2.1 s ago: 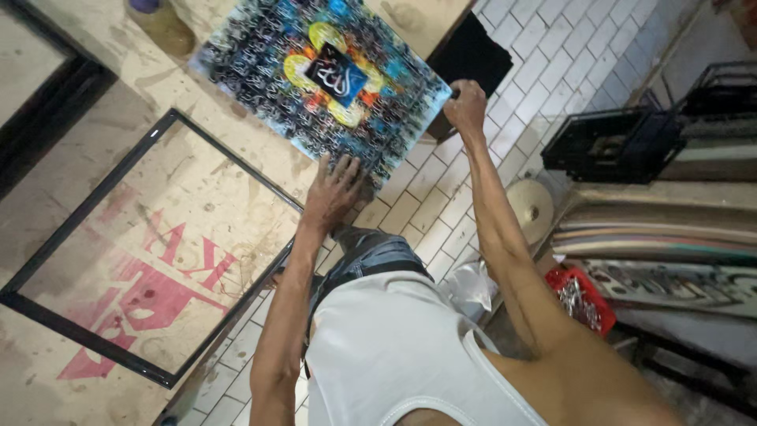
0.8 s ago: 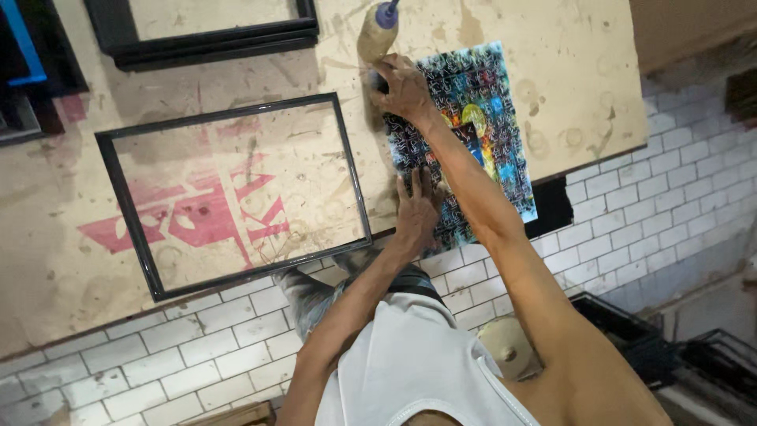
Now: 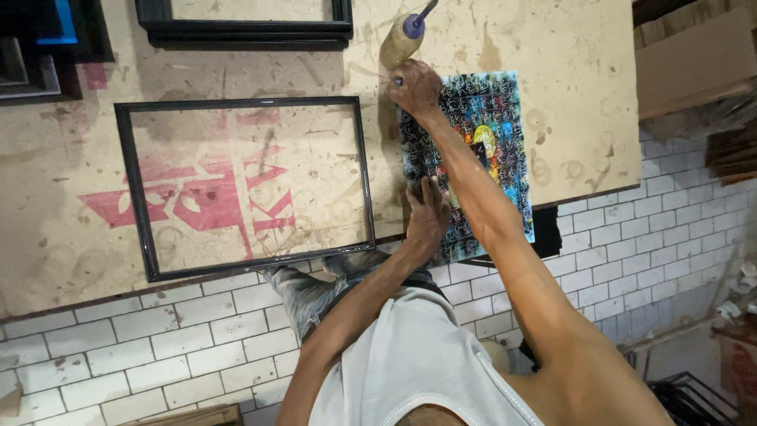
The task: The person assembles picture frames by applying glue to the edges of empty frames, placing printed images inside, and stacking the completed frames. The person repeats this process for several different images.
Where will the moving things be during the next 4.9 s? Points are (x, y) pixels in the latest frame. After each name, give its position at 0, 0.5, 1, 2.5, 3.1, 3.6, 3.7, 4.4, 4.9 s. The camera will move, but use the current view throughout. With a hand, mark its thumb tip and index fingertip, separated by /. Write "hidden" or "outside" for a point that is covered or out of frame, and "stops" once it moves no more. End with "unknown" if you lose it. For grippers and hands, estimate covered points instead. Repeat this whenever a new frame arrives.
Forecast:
blue calligraphy print with yellow flower: (468, 163) (468, 163) (468, 163) (468, 163) (466, 177) (433, 195) (431, 193) (437, 189) (428, 195)
left hand: (448, 203)/(448, 182) (444, 203)/(444, 181) (433, 223)/(443, 193) (439, 211)/(447, 186) (451, 248)/(433, 173) (450, 72)/(410, 7) (445, 73)/(406, 10) (439, 54)/(415, 16) (439, 42)/(418, 3)
right hand: (386, 67)/(386, 66) (382, 62)/(383, 69) (370, 71)/(374, 68) (526, 44)/(545, 51) (527, 35)/(526, 34) (439, 16)/(421, 6) (431, 15)/(418, 7) outside outside

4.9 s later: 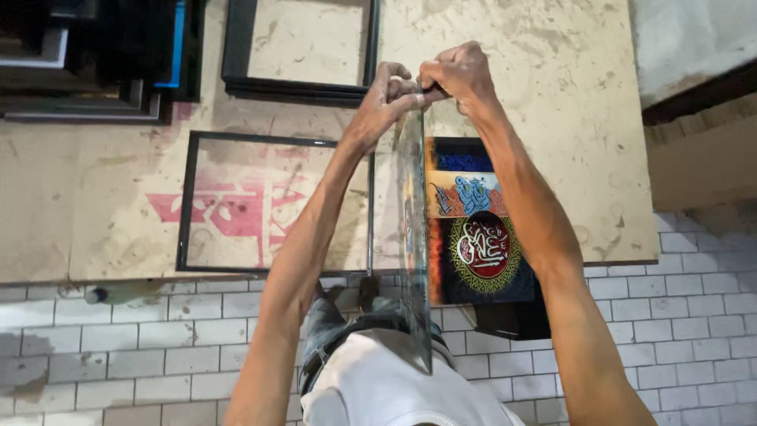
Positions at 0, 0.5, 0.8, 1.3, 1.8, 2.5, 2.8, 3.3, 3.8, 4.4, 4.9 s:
blue calligraphy print with yellow flower: (413, 231) (411, 224) (409, 224) (411, 229) (414, 232) (414, 221) (416, 220) (417, 217) (421, 220) (422, 216) (415, 215)
left hand: (422, 113)/(412, 87) (426, 102)/(419, 80) (421, 100)/(418, 76) (422, 104)/(421, 79) (426, 97)/(428, 81) (426, 94)/(423, 75) (428, 92)/(426, 74) (428, 100)/(427, 86) (445, 104)/(433, 77) (431, 109)/(427, 95) (431, 87)/(424, 80)
right hand: (426, 75)/(433, 83) (425, 72)/(434, 76) (423, 70)/(427, 72) (424, 68)/(427, 76) (433, 73)/(435, 76) (440, 79)/(435, 73) (438, 81)/(434, 74) (446, 88)/(441, 72) (440, 83)/(441, 71) (443, 50)/(448, 66) (444, 41)/(435, 63)

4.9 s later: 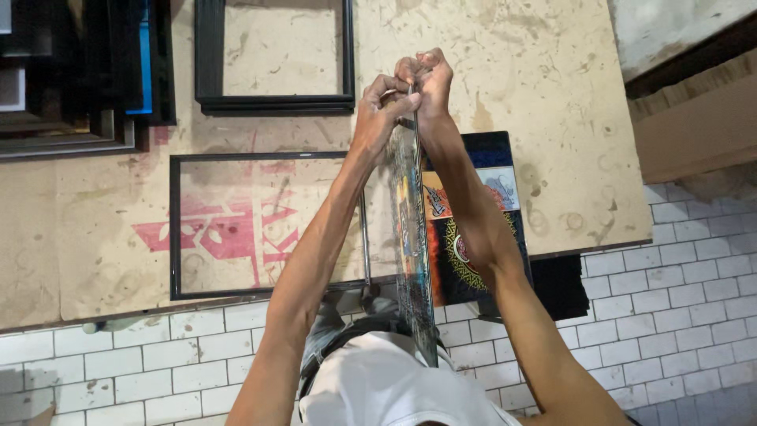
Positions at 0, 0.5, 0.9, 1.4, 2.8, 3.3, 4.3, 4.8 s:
blue calligraphy print with yellow flower: (410, 225) (410, 231) (406, 233) (395, 238) (263, 251) (273, 226) (280, 221) (282, 221)
yellow-orange multicolour calligraphy print: hidden hidden (444, 223) (460, 222) (420, 221) stops
left hand: (416, 96)/(408, 89) (413, 95)/(403, 88) (396, 102)/(390, 91) (382, 104)/(388, 98) (151, 295)/(142, 256) (185, 264)/(168, 234) (184, 306)/(175, 274) (188, 301)/(181, 276)
right hand: (425, 49)/(418, 71) (420, 47)/(417, 74) (454, 57)/(442, 61) (517, 203)/(515, 190) (354, 265)/(372, 242) (346, 237)/(368, 213) (382, 285)/(387, 269) (381, 286)/(386, 272)

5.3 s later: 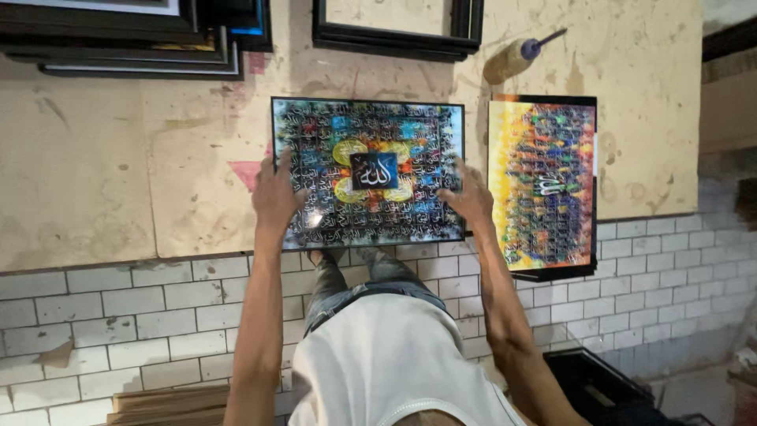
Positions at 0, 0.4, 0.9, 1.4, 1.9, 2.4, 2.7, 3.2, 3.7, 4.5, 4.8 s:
blue calligraphy print with yellow flower: (371, 172) (373, 169) (378, 174) (328, 123) hidden hidden outside outside outside outside hidden
thin black picture frame: (369, 174) (371, 174) (377, 177) (331, 121) hidden outside outside outside outside outside hidden
thin black picture frame: hidden hidden hidden hidden hidden hidden hidden outside outside (374, 104) (359, 119)
glue squeeze bottle with purple nozzle: (511, 60) (511, 60) (511, 60) (511, 60) (511, 60) (511, 60) (511, 60) (511, 60) (581, 57) (583, 91) (584, 99)
left hand: (308, 193)/(286, 150) (295, 179)/(289, 137) (301, 178)/(284, 174) (166, 193)/(119, 149) outside outside outside (229, 115)/(226, 103) (388, 42)/(394, 34) (424, 197)/(419, 195) (436, 178)/(431, 177)
right hand: (433, 191)/(457, 153) (430, 183)/(451, 140) (447, 202)/(458, 199) (496, 150)/(493, 136) outside outside outside (516, 100)/(475, 82) (602, 85)/(562, 64) (531, 30)/(522, 12) (574, 104)/(571, 94)

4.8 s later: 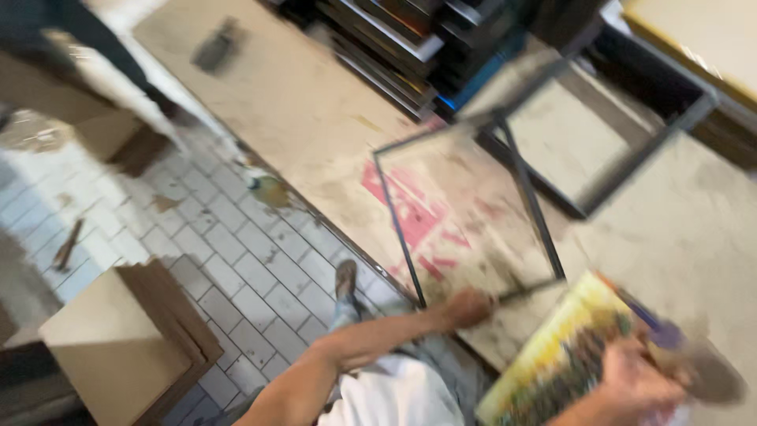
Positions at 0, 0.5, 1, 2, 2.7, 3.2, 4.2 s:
thin black picture frame: (467, 219) (440, 232) (450, 230) (444, 237) stops
glue squeeze bottle with purple nozzle: (698, 364) (605, 352) (496, 248) (418, 255) (414, 247) (469, 196) (555, 278)
left hand: (491, 310)/(488, 307) (379, 262)/(385, 246) (362, 248)/(360, 223) (358, 250)/(368, 209) (360, 248)/(362, 197) (358, 249)/(365, 197) (350, 252)/(364, 203)
right hand: (679, 355)/(682, 343) (587, 349)/(591, 346) (444, 234)/(478, 210) (404, 253)/(407, 251) (399, 245)/(408, 239) (449, 184)/(458, 180) (535, 255)/(559, 259)

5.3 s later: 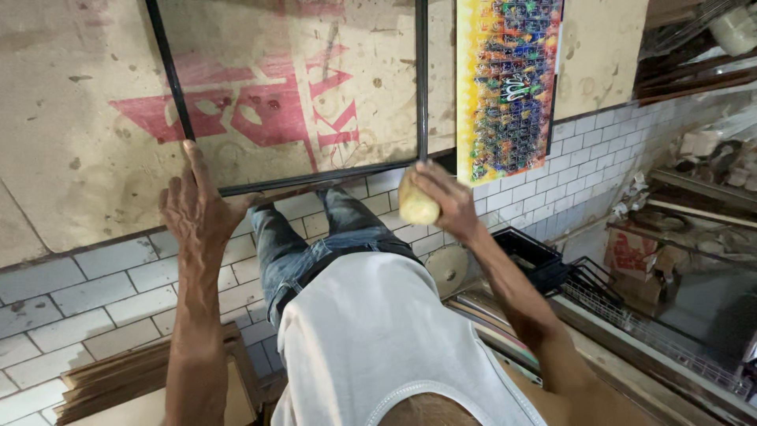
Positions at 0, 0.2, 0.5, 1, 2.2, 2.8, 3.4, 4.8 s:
yellow-orange multicolour calligraphy print: (509, 83) (509, 83) (509, 83) (509, 83) (509, 83) (509, 83) (477, 86) (288, 96)
glue squeeze bottle with purple nozzle: (419, 196) (414, 113) (417, 114) (367, 125) (490, 40) outside outside outside
left hand: (254, 198)/(186, 141) (256, 202)/(186, 142) (255, 199)/(189, 143) (256, 189)/(191, 139) (243, 195)/(187, 145) (362, 199)/(350, 176) (435, 154)/(442, 134) (191, 175)/(152, 137)
right hand: (410, 202)/(414, 174) (404, 115)/(408, 86) (403, 123)/(410, 84) (357, 147)/(355, 109) (487, 33)/(477, 35) unknown

